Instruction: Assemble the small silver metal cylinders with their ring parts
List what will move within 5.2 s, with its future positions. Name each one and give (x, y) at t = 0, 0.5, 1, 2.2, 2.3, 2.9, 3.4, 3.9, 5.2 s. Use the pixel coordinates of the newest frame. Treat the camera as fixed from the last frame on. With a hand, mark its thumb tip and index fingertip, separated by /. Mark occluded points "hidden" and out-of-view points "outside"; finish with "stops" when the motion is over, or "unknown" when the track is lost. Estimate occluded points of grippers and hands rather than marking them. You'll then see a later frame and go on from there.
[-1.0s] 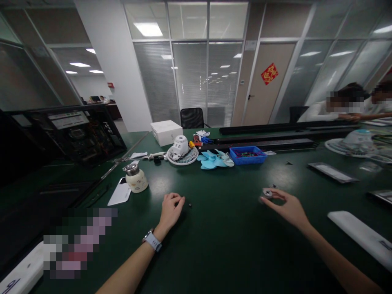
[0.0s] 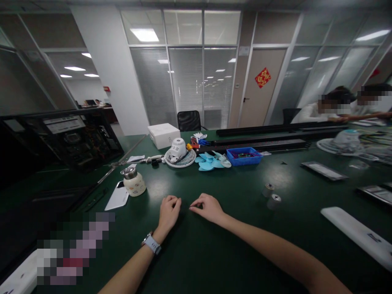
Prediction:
silver metal cylinder: (268, 190) (268, 190) (268, 190) (207, 201) (206, 203) (208, 204) (208, 204) (224, 190) (265, 189)
small dark ring part: (189, 208) (276, 196) hidden hidden hidden hidden hidden hidden hidden
small dark ring part: hidden hidden hidden hidden hidden (208, 199) (190, 203) (190, 207) (209, 192)
left hand: (181, 199)/(181, 210) (182, 198)/(181, 210) (182, 198)/(182, 210) (182, 198)/(182, 210) (182, 198)/(182, 209) (208, 199)/(208, 197) (188, 203)/(188, 202) (178, 195)/(181, 194) (175, 199)/(180, 206)
right hand: (193, 208)/(193, 205) (278, 197)/(276, 194) (272, 206)/(273, 195) (205, 208)/(203, 197) (205, 209)/(203, 198) (207, 214)/(205, 195) (208, 214)/(206, 197) (224, 195)/(222, 186) (213, 193)/(211, 191)

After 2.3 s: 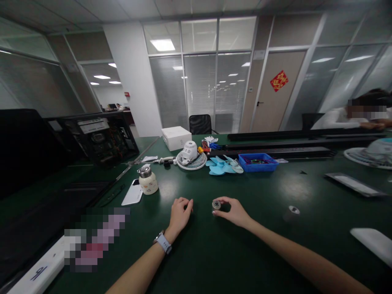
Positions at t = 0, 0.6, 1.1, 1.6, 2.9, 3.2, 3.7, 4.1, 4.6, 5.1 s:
silver metal cylinder: (292, 214) (292, 214) (292, 214) (292, 214) (292, 214) (292, 214) (292, 214) (293, 213) (226, 209) (221, 210)
silver metal cylinder: (216, 207) (218, 208) (218, 208) (236, 196) (280, 198) stops
small dark ring part: hidden (218, 203) (199, 206) (199, 210) (219, 196) (281, 193) (279, 193) hidden hidden hidden
left hand: (192, 199)/(192, 211) (218, 203)/(218, 201) (198, 205)/(197, 204) (188, 197)/(191, 195) (185, 200)/(189, 207) (185, 200)/(190, 207) (185, 200)/(190, 207) (186, 200)/(190, 207) (186, 200)/(191, 206) (224, 207)/(224, 203)
right hand: (215, 213)/(213, 201) (216, 218)/(215, 199) (217, 219)/(215, 201) (235, 200)/(233, 191) (224, 197)/(221, 195) (282, 191)/(279, 190) (282, 193)/(280, 191) (298, 221)/(290, 210) (227, 215)/(224, 206) (222, 222)/(220, 203)

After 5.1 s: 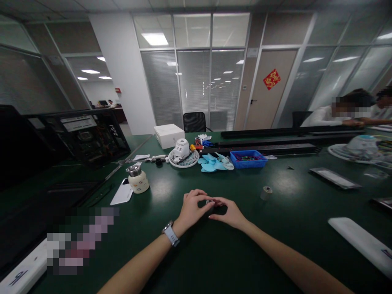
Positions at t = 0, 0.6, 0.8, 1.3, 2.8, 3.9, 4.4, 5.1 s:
silver metal cylinder: (210, 207) (210, 206) (210, 206) (238, 198) (274, 208) stops
small dark ring part: (212, 202) (191, 205) (188, 206) (188, 206) (266, 191) (277, 200) stops
left hand: (213, 203)/(214, 200) (189, 204)/(189, 202) (190, 207)/(188, 199) (176, 200)/(181, 207) (177, 201)/(176, 210) stops
right hand: (211, 218)/(210, 200) (211, 218)/(209, 201) (210, 216)/(209, 200) (235, 203)/(234, 194) (267, 197)/(265, 192) (279, 202)/(277, 199) (277, 204)/(274, 202) (278, 204)/(276, 201)

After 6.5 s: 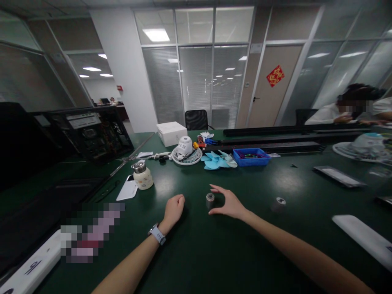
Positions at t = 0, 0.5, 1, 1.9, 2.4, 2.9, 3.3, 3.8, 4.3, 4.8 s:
silver metal cylinder: (210, 201) (210, 201) (210, 201) (212, 198) (271, 192) (269, 196) (269, 192) stops
small dark ring part: hidden hidden (212, 188) (195, 204) (195, 204) (195, 204) (195, 204) (195, 204) (194, 202) (275, 186)
left hand: (182, 198)/(182, 206) (189, 195)/(193, 197) (208, 189)/(208, 188) (182, 196)/(188, 201) (182, 199)/(184, 207) stops
right hand: (212, 212)/(211, 186) (217, 214)/(217, 193) (216, 212)/(215, 195) (212, 203)/(211, 193) (272, 188)/(271, 187) (270, 201)/(273, 198) (274, 196)/(275, 192) (249, 184)/(245, 176) (198, 202)/(197, 200) (279, 187)/(275, 185)

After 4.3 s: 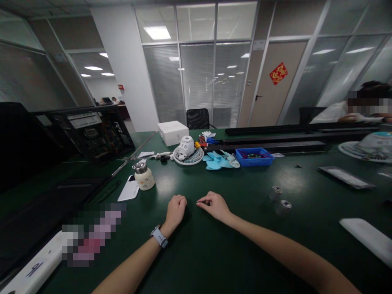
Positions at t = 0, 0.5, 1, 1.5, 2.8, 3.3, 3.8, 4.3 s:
silver metal cylinder: (284, 208) (284, 208) (284, 208) (284, 208) (213, 206) (212, 206) (212, 205) (283, 206)
small dark ring part: hidden hidden hidden hidden (212, 202) (198, 204) (197, 207) (197, 207)
small dark ring part: (197, 203) (280, 187) (277, 187) hidden hidden hidden hidden hidden
left hand: (184, 200)/(186, 209) (184, 200)/(186, 208) (185, 200)/(187, 209) (185, 200)/(187, 209) (213, 206)/(213, 199) (197, 203)/(198, 200) (182, 197)/(188, 201) (182, 201)/(185, 207)
right hand: (200, 204)/(200, 202) (284, 189)/(280, 186) (281, 188)/(277, 187) (288, 195)/(287, 188) (208, 217)/(208, 201) (208, 216)/(207, 202) (209, 212)/(208, 202) (276, 209)/(277, 200)

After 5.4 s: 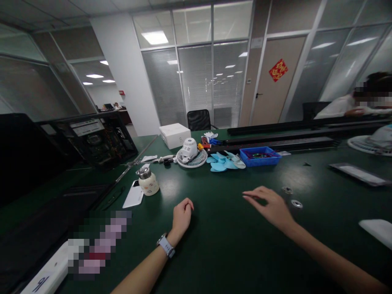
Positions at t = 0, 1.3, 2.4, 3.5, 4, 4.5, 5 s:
silver metal cylinder: (286, 194) (284, 194) (217, 207) (217, 207) (282, 178) (299, 189) (299, 191)
small dark ring part: hidden hidden (218, 202) (197, 208) stops
left hand: (188, 206)/(192, 209) (188, 206)/(192, 210) (218, 203)/(218, 201) (183, 201)/(189, 200) (183, 202)/(188, 206) stops
right hand: (247, 199)/(244, 194) (282, 189)/(284, 187) (214, 217)/(212, 201) (215, 216)/(213, 202) (277, 182)/(275, 174) (299, 182)/(301, 177) (200, 212)/(199, 202)

